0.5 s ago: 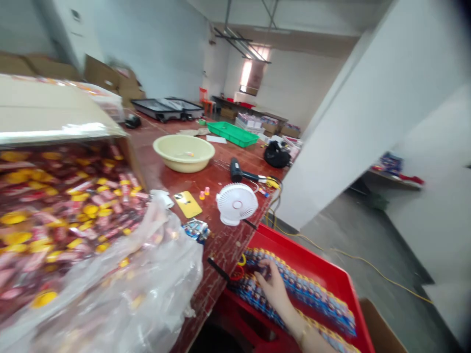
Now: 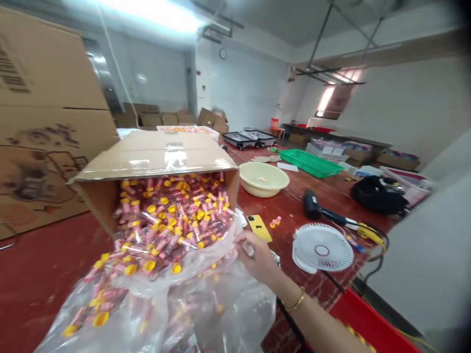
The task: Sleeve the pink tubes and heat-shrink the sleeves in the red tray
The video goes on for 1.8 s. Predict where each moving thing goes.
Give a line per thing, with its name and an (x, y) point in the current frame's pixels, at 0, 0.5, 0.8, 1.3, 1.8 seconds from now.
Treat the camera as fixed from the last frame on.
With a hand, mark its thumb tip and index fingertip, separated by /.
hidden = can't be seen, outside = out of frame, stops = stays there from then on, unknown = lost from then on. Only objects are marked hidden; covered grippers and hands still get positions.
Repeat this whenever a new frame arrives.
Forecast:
bunch of blue printed sleeves: hidden (159, 352) outside outside (179, 346)
pink tube with yellow cap: hidden hidden (185, 279) (185, 301) (192, 326)
right hand: (237, 243)/(233, 243) (188, 248)/(184, 237) (186, 292)/(187, 265) (188, 315)/(183, 295) outside/(185, 318)

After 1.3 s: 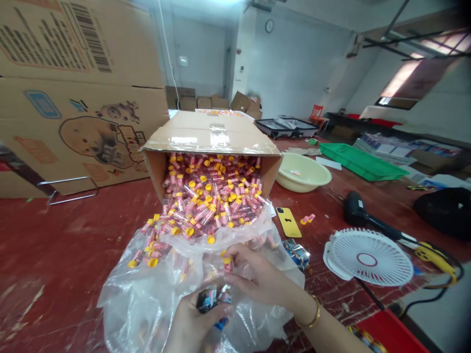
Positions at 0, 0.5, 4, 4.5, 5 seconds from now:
bunch of blue printed sleeves: (213, 302) (219, 298) hidden (197, 287) (204, 285)
pink tube with yellow cap: (227, 265) (230, 287) hidden hidden hidden
pink tube with yellow cap: hidden hidden hidden (237, 224) (222, 248)
left hand: (234, 303)/(226, 296) (229, 279)/(234, 282) unknown
right hand: (229, 276)/(226, 259) (219, 339)/(224, 279) (241, 224)/(237, 217) (232, 224)/(231, 222) (216, 254)/(213, 251)

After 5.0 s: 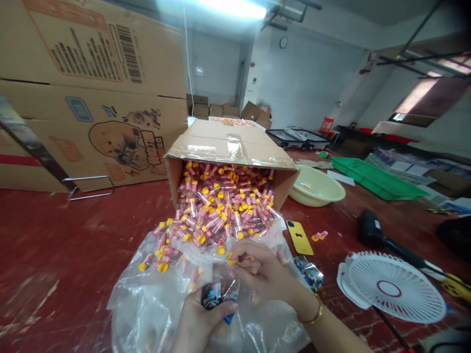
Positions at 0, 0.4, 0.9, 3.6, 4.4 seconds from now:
bunch of blue printed sleeves: (219, 297) (225, 305) (230, 302) (206, 295) (214, 301)
pink tube with yellow cap: (241, 261) (240, 271) (248, 290) hidden hidden
left hand: (238, 301)/(225, 305) (240, 290)/(243, 296) (245, 293)/(246, 295) (222, 288)/(221, 297) (234, 301)/(226, 298)
right hand: (235, 267)/(233, 263) (245, 285)/(245, 268) (241, 328)/(243, 282) (220, 236)/(226, 230) (232, 269)/(237, 260)

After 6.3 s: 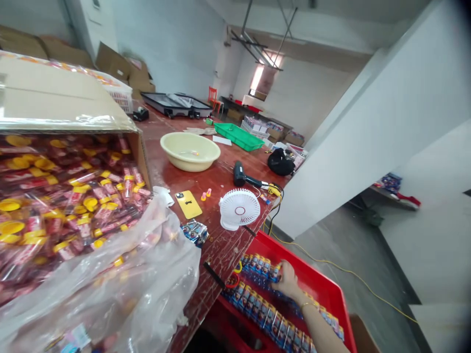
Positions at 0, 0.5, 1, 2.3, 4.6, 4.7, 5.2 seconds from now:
pink tube with yellow cap: hidden hidden hidden hidden (28, 266) outside outside
right hand: (273, 285)/(277, 267) (235, 264)/(240, 256) (79, 227)/(82, 226) outside outside/(19, 259) outside/(7, 276) outside

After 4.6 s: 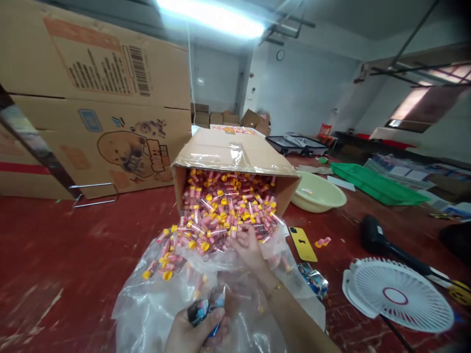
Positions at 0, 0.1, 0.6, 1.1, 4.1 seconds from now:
bunch of blue printed sleeves: hidden (210, 310) (215, 307) (225, 308) (203, 318)
pink tube with yellow cap: (240, 235) (239, 244) (237, 275) (240, 295) hidden
right hand: (226, 237)/(236, 229) (235, 249)/(242, 237) (235, 282)/(242, 271) (235, 334)/(235, 288) (221, 268)/(224, 265)

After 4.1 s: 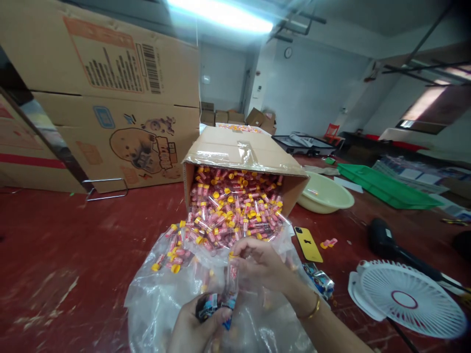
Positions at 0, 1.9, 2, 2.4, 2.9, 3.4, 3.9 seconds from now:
bunch of blue printed sleeves: (213, 309) hidden hidden hidden (222, 287) (220, 292) (225, 291)
pink tube with yellow cap: (233, 270) outside hidden hidden hidden hidden hidden
pink tube with yellow cap: hidden hidden hidden hidden hidden (250, 248) (250, 261)
right hand: (232, 261)/(234, 259) outside outside (303, 264)/(301, 260) (245, 227)/(247, 222) (251, 258)/(254, 242) (250, 266)/(253, 255)

